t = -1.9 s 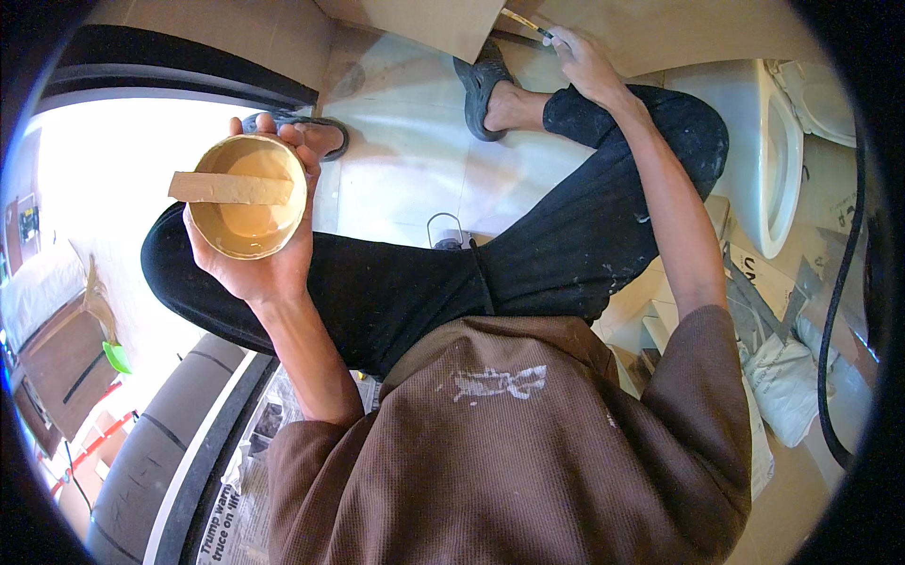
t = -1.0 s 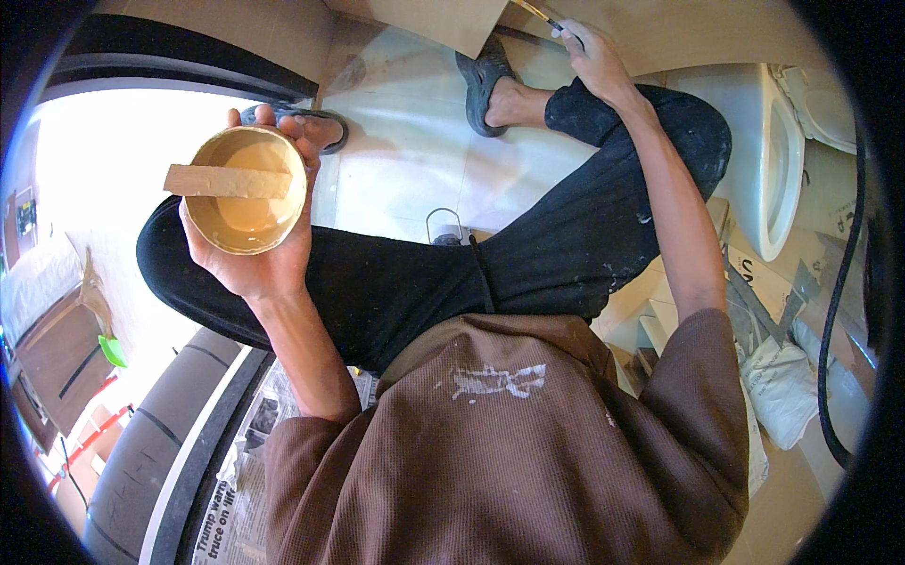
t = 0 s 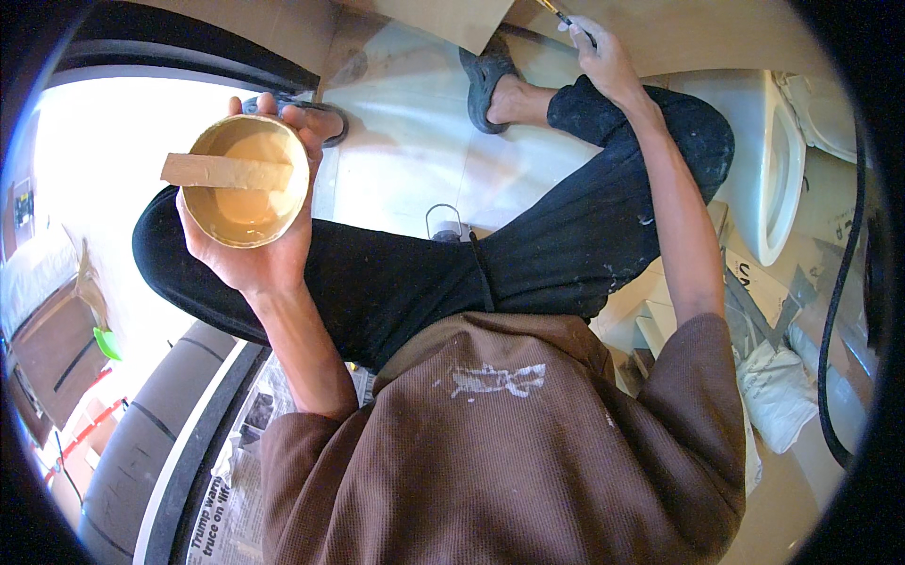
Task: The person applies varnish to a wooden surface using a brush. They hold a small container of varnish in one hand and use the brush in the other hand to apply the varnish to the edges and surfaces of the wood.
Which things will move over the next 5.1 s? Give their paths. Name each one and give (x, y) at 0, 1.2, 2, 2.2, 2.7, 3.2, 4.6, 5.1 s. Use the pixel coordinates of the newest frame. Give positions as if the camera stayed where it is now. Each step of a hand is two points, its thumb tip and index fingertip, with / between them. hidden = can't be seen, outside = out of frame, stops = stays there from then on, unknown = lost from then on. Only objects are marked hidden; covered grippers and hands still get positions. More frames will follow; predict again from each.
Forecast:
small paintbrush with a dark handle: (561, 16) (570, 15) (559, 17) (563, 11) (549, 22) (544, 20) (538, 33) (534, 34)
right hand: (573, 28)/(565, 26) (581, 33)/(571, 22) (575, 32)/(565, 20) (574, 29)/(562, 17) (566, 40)/(553, 29) (559, 43)/(548, 32) (554, 59)/(546, 46) (549, 59)/(544, 48)

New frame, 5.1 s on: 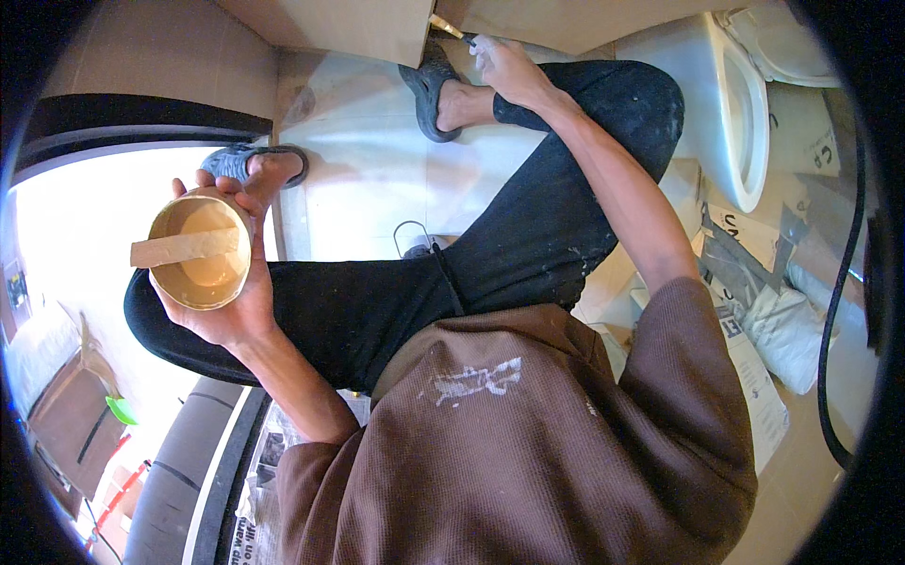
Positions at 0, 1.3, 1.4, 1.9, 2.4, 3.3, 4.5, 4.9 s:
right hand: (482, 57)/(475, 47) (478, 64)/(472, 56) (478, 62)/(471, 54) (482, 62)/(477, 54) (475, 55)/(468, 49) (478, 38)/(474, 37) (478, 52)/(471, 45) (476, 55)/(472, 51)

